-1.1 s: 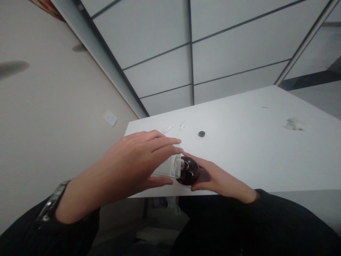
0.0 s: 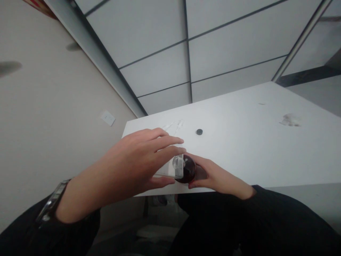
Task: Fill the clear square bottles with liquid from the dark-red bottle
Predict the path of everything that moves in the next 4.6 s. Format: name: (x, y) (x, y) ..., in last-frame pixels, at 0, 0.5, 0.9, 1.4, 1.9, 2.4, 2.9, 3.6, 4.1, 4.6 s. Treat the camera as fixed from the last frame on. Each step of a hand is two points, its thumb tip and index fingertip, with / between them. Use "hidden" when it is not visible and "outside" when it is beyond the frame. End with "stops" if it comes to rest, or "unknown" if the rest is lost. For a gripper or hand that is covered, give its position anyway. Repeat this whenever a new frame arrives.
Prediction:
dark-red bottle: (188, 169) (188, 169) (190, 169) (192, 170) (194, 170) (196, 172) (197, 172) (189, 170) stops
clear square glass bottle: (170, 166) (171, 166) (173, 166) (177, 164) (181, 163) (187, 163) (191, 163) (179, 160) (170, 159) (166, 159)
left hand: (172, 174)/(183, 155) (171, 174)/(184, 154) (173, 173)/(185, 154) (179, 174)/(196, 147) (181, 173)/(208, 140) (186, 172)/(219, 136) (190, 172)/(226, 135) (178, 172)/(204, 134) (170, 176)/(181, 127) (171, 180)/(168, 136)

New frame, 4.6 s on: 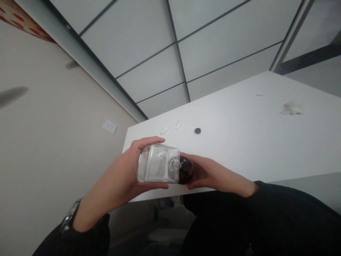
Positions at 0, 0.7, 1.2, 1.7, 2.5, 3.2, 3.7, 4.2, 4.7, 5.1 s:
dark-red bottle: (186, 171) (190, 170) (193, 171) (190, 171) (184, 168) (191, 168) (195, 166) (192, 164) (204, 159) (208, 166)
clear square glass bottle: (159, 164) (166, 163) (171, 161) (167, 158) (151, 146) (179, 147) (176, 150) stops
clear square glass bottle: hidden hidden hidden hidden hidden (168, 150) (163, 153) (160, 173) (181, 172) (186, 174)
left hand: (167, 183)/(160, 141) (177, 182)/(178, 135) (176, 174)/(183, 129) (177, 174)/(178, 130) (154, 160)/(142, 133) (179, 159)/(173, 143) (171, 164)/(162, 134) (164, 182)/(156, 163) (182, 184)/(174, 163) (188, 186)/(177, 161)
right hand: (186, 190)/(176, 153) (186, 189)/(176, 154) (186, 189)/(175, 155) (186, 189)/(176, 154) (189, 190)/(179, 159) (195, 189)/(183, 158) (196, 186)/(186, 158) (187, 184)/(183, 155) (196, 174)/(196, 148) (206, 178)/(199, 149)

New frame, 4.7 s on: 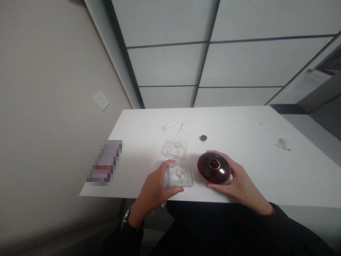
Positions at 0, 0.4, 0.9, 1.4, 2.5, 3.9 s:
dark-red bottle: (214, 169) (218, 177) (217, 181) (213, 177) (208, 172) (211, 170)
clear square glass bottle: (178, 175) (183, 178) (186, 179) stops
left hand: (179, 188)/(174, 163) (185, 192)/(179, 162) (186, 194)/(179, 162) stops
right hand: (203, 182)/(206, 154) (211, 188)/(212, 156) (216, 189)/(216, 165) (219, 186)/(211, 160) (218, 180)/(204, 157) (222, 179)/(206, 156)

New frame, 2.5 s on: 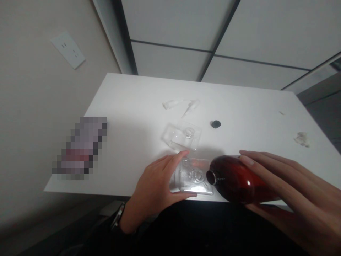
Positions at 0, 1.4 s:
right hand: (250, 190)/(247, 160) (258, 189)/(250, 160)

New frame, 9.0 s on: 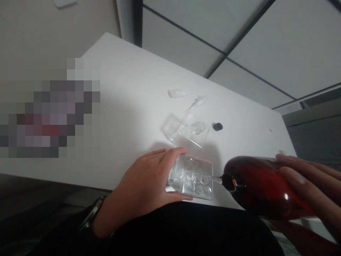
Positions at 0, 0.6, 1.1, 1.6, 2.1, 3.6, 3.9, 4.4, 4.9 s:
dark-red bottle: hidden hidden (281, 178) (279, 187) (280, 185) (278, 191) (281, 189) stops
clear square glass bottle: (186, 130) (186, 130) (186, 130) (186, 130) (186, 130) (198, 162) (202, 164) (202, 167) (203, 167)
clear square glass bottle: (192, 177) (192, 177) (187, 174) (150, 157) (144, 132) (145, 135) stops
left hand: (186, 193)/(188, 154) (185, 193)/(188, 155) (183, 192)/(181, 154) (147, 169)/(145, 134) (141, 149)/(137, 105) (198, 180)/(203, 148) (200, 182)/(207, 149) (200, 184)/(205, 153) (201, 185)/(205, 153)

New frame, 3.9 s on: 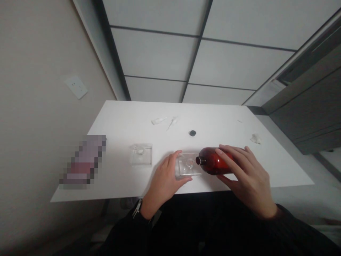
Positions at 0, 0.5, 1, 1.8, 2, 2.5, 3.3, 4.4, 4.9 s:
dark-red bottle: (218, 161) (219, 161) (218, 160) (220, 160) (221, 160) (224, 159) (226, 159) stops
right hand: (219, 166)/(219, 149) (219, 165)/(215, 151) (220, 165)/(215, 152) (220, 163)/(214, 153) (222, 163)/(214, 154) (224, 164)/(216, 151) (226, 162)/(220, 149) stops

